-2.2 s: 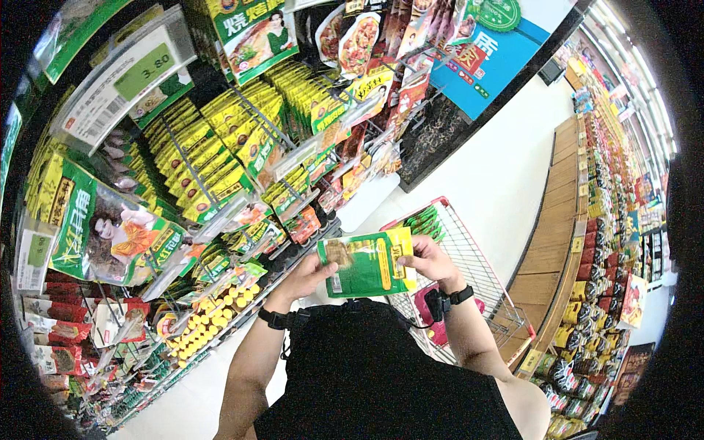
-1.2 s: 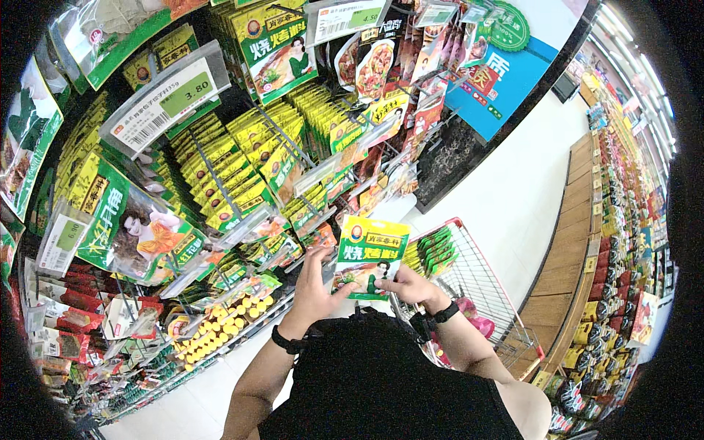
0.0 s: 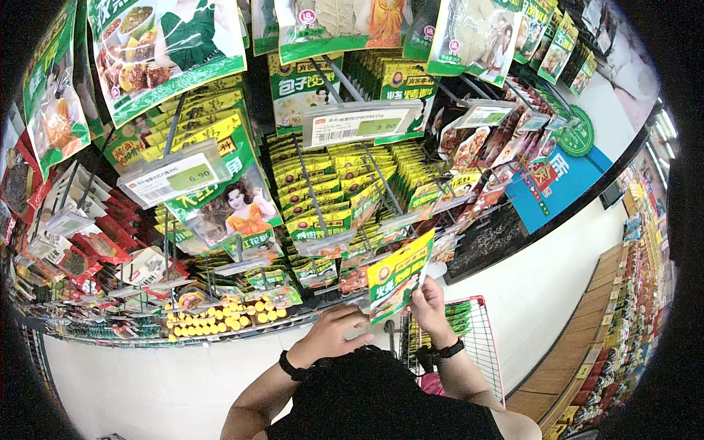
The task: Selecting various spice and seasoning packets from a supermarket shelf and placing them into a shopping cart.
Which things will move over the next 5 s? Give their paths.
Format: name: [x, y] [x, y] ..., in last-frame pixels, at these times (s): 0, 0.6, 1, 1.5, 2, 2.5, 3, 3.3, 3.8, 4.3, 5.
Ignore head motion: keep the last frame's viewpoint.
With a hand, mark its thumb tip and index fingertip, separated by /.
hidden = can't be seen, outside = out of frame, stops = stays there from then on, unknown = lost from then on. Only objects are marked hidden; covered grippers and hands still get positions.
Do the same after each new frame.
green and yellow barbecue seasoning packet: [399, 276] [456, 177] [460, 160] [458, 167] [447, 160] [467, 172] [467, 167] [461, 163] [430, 134] [410, 114] [410, 114]
left hand: [372, 333]/[372, 317] [333, 325]/[333, 319] [327, 326]/[326, 320] [325, 324]/[324, 320] [320, 328]/[319, 323] [321, 328]/[322, 323] [322, 328]/[322, 323] [322, 327]/[321, 323] [317, 329]/[319, 324] [326, 334]/[326, 330] [382, 359]/[376, 354]
right hand: [415, 287]/[407, 283] [472, 203]/[466, 196] [483, 187]/[475, 181] [482, 187]/[475, 183] [477, 184]/[475, 182] [485, 197]/[484, 194] [492, 190]/[488, 184] [491, 188]/[488, 175] [454, 173]/[459, 173] [448, 199]/[445, 177] [486, 343]/[483, 343]

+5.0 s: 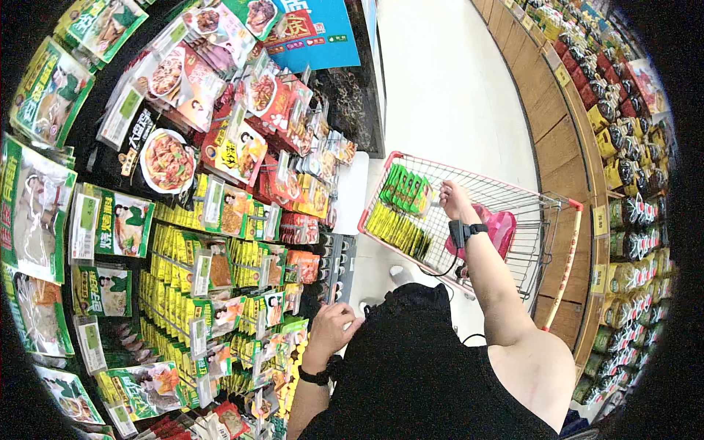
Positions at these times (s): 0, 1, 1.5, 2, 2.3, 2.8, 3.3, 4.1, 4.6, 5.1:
green and yellow barbecue seasoning packet: hidden [411, 251] [428, 254] [433, 236] [436, 214] [334, 325] [317, 340] [313, 349] [303, 341] [296, 312]
left hand: [361, 318]/[353, 319] [372, 305]/[367, 299] [369, 319]/[364, 314] [360, 342]/[356, 338] [350, 350]/[347, 346] [323, 341]/[324, 329] [327, 359]/[318, 357] [322, 370]/[318, 357] [321, 375]/[319, 364] [307, 368]/[314, 362]
right hand: [443, 178]/[441, 182] [419, 257]/[422, 260] [423, 253]/[432, 257] [443, 228]/[446, 232] [443, 207]/[437, 207] [356, 294]/[358, 296] [317, 335]/[326, 330] [324, 351]/[321, 340] [317, 338]/[307, 336] [288, 315]/[304, 329]

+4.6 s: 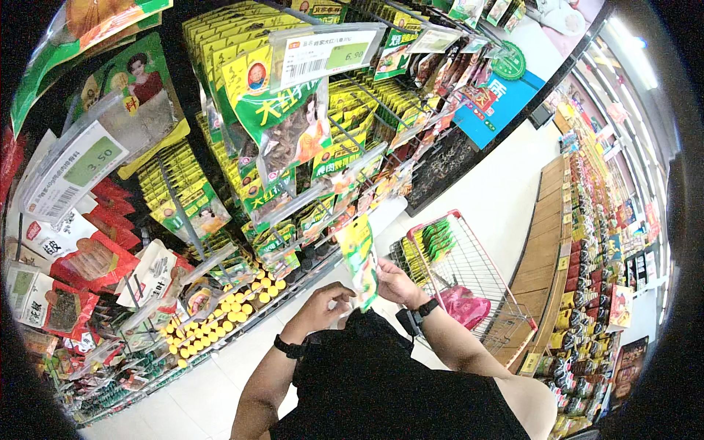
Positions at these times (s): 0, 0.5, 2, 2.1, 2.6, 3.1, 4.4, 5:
green and yellow barbecue seasoning packet: [359, 262] [444, 217] [446, 80] [447, 79] [436, 75] [410, 58] [397, 61] [397, 61]
left hand: [352, 303]/[353, 292] [330, 292]/[331, 293] [352, 254]/[346, 252] [352, 253]/[345, 251] [353, 252]/[347, 249] [344, 261]/[337, 259] [348, 302]/[345, 298] [378, 294]/[372, 290]
right hand: [376, 267]/[364, 261] [427, 218]/[419, 239] [442, 89]/[434, 88] [443, 89]/[434, 88] [445, 89]/[437, 83] [422, 89]/[424, 76] [501, 203]/[506, 194] [459, 277]/[454, 276]

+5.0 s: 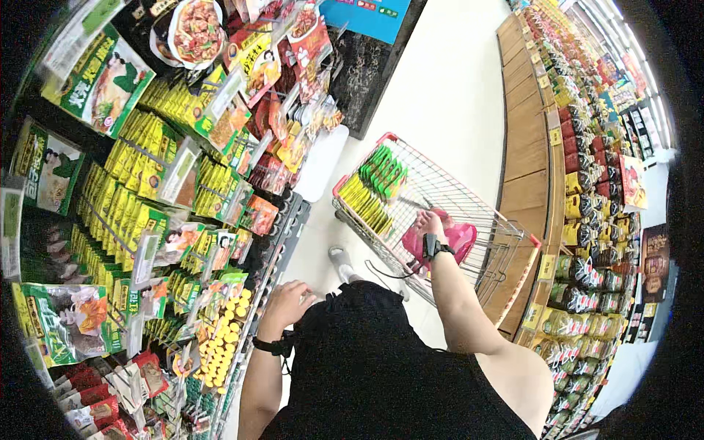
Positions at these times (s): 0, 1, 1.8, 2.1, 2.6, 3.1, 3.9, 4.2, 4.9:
green and yellow barbecue seasoning packet: hidden [387, 245] [417, 207] [374, 199] [297, 238] [291, 243] [288, 242] [270, 237] [221, 191]
left hand: [313, 295]/[307, 291] [326, 294]/[319, 292] [307, 280]/[302, 275] [301, 265]/[296, 257] [282, 265]/[277, 254] [273, 275]/[272, 273] [287, 277]/[274, 259] [278, 278]/[268, 255] [260, 291]/[263, 279]
right hand: [425, 208]/[419, 208] [386, 243]/[385, 241] [411, 213]/[412, 216] [387, 194]/[387, 194] [334, 220]/[341, 222] [302, 248]/[293, 245] [302, 268]/[292, 253] [295, 258]/[296, 258] [255, 201]/[243, 184]

